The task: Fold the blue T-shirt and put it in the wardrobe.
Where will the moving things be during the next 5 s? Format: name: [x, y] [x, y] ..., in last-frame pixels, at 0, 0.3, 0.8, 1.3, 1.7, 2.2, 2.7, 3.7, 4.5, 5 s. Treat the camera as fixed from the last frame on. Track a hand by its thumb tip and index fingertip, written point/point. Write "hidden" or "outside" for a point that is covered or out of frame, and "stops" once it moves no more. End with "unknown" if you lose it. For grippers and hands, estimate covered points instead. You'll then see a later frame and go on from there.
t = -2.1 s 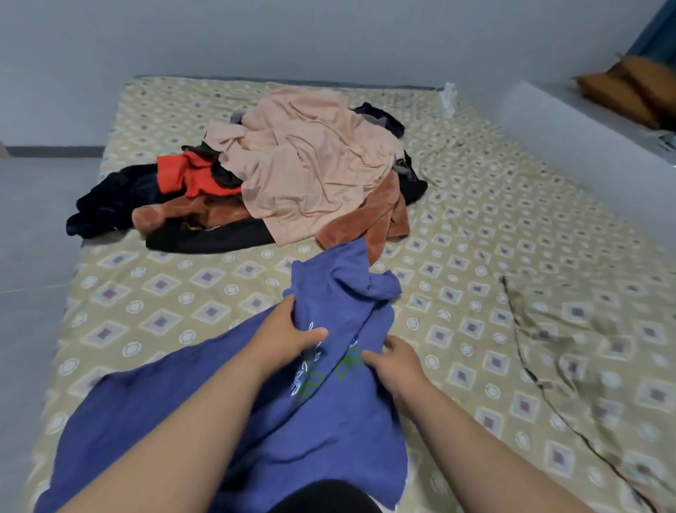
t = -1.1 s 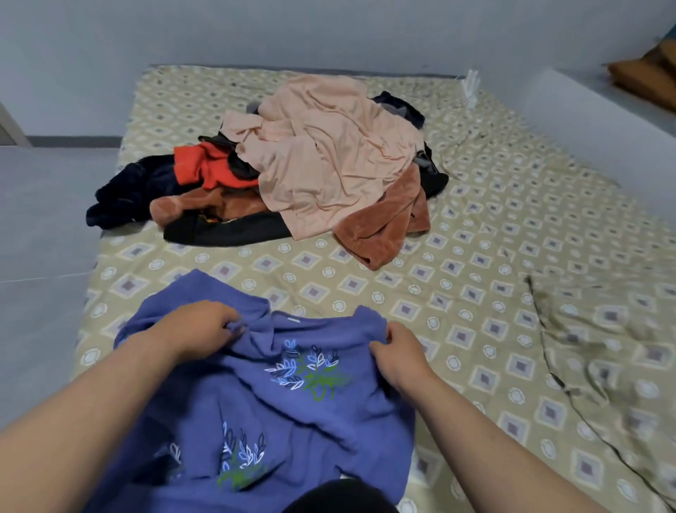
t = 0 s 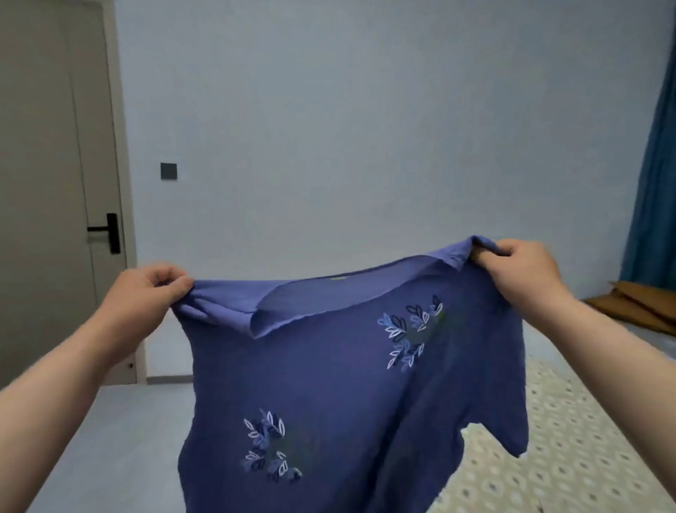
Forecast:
blue T-shirt with leaf print: [338, 413] [342, 377] outside outside outside [323, 487] [345, 487] [359, 485] [364, 502] [356, 498]
left hand: [188, 280]/[194, 291] [140, 181]/[152, 206] [230, 415]/[234, 430] [250, 441]/[250, 450] [262, 422]/[255, 425] [374, 470]/[370, 441] [404, 486]/[387, 444] [376, 406]/[381, 418] [390, 435]/[397, 430] [369, 456]/[366, 436]
right hand: [469, 246]/[479, 272] [544, 131]/[593, 173] [431, 399]/[445, 421] [409, 445]/[411, 453] [390, 424]/[400, 430] [462, 481]/[454, 487] [450, 459]/[446, 467] [415, 453]/[412, 436] [409, 493]/[414, 485] [394, 484]/[396, 450]

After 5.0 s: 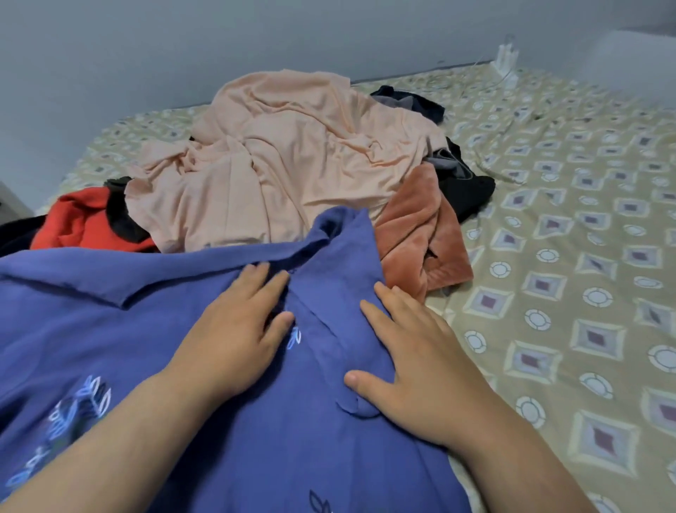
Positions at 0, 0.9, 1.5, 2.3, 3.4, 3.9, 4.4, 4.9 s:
blue T-shirt with leaf print: [248, 407] [136, 410] [103, 355] [44, 383] outside outside hidden hidden
left hand: [292, 304]/[289, 260] outside outside outside outside/[5, 494] outside unknown
right hand: [348, 367]/[359, 283] [83, 347]/[74, 334] [113, 225]/[109, 215] [44, 245]/[11, 235] outside/[201, 448] outside unknown

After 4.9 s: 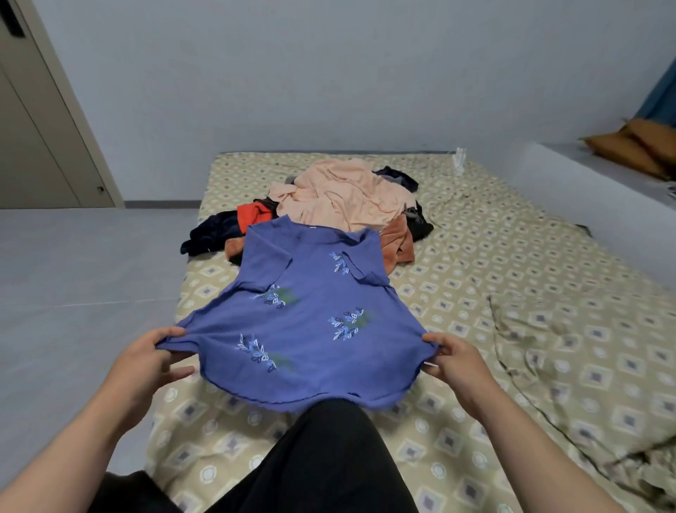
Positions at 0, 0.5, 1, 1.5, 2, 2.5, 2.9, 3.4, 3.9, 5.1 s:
blue T-shirt with leaf print: [306, 317] [311, 318] [311, 364] [314, 354] [310, 354] [314, 344] [312, 337] [304, 308] [303, 341] [297, 342]
left hand: [168, 363]/[184, 340] [148, 334]/[160, 333] [144, 342]/[151, 345] [217, 295]/[211, 310] [221, 300]/[219, 306] [214, 369]/[215, 378] [207, 372]/[210, 373] [140, 230]/[148, 229] [210, 280]/[216, 278] [288, 350]/[280, 328]
right hand: [438, 364]/[422, 343] [463, 326]/[457, 329] [479, 336]/[465, 341] [425, 297]/[431, 311] [408, 291]/[409, 305] [424, 356]/[431, 356] [406, 365]/[410, 365] [459, 257]/[465, 248] [382, 278]/[377, 271] [383, 343]/[401, 346]

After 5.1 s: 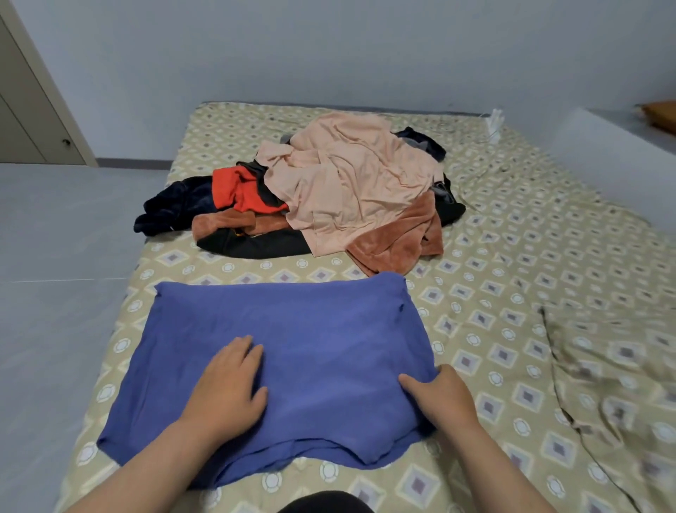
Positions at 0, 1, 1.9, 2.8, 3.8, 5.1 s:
blue T-shirt with leaf print: [280, 370] [256, 376] [204, 377] [202, 339] [205, 375] outside
left hand: [265, 384]/[256, 347] [321, 296]/[323, 291] [137, 400]/[121, 418] [113, 328]/[143, 325] [161, 364]/[157, 363] outside
right hand: [400, 377]/[424, 380] [316, 378]/[333, 381] [267, 396]/[282, 396] [265, 343]/[250, 332] [251, 363]/[258, 363] outside

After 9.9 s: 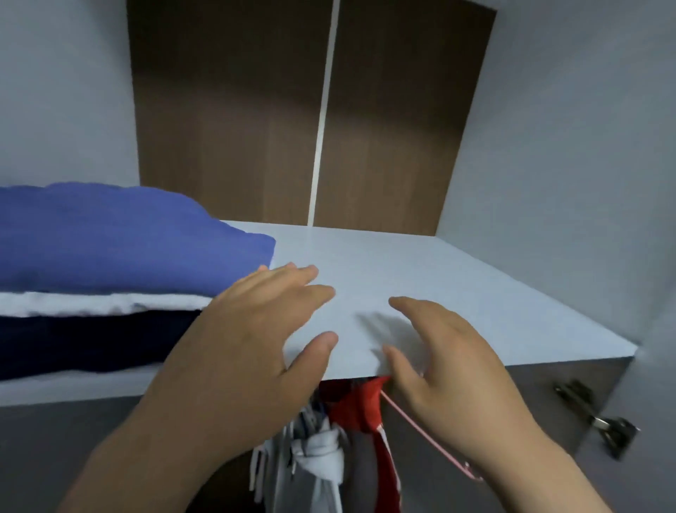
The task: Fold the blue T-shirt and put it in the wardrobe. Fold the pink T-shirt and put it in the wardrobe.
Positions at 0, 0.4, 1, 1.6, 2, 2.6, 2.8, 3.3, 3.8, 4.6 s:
left hand: [327, 334]/[329, 299] outside/[595, 470] unknown
right hand: [386, 352]/[389, 304] outside unknown

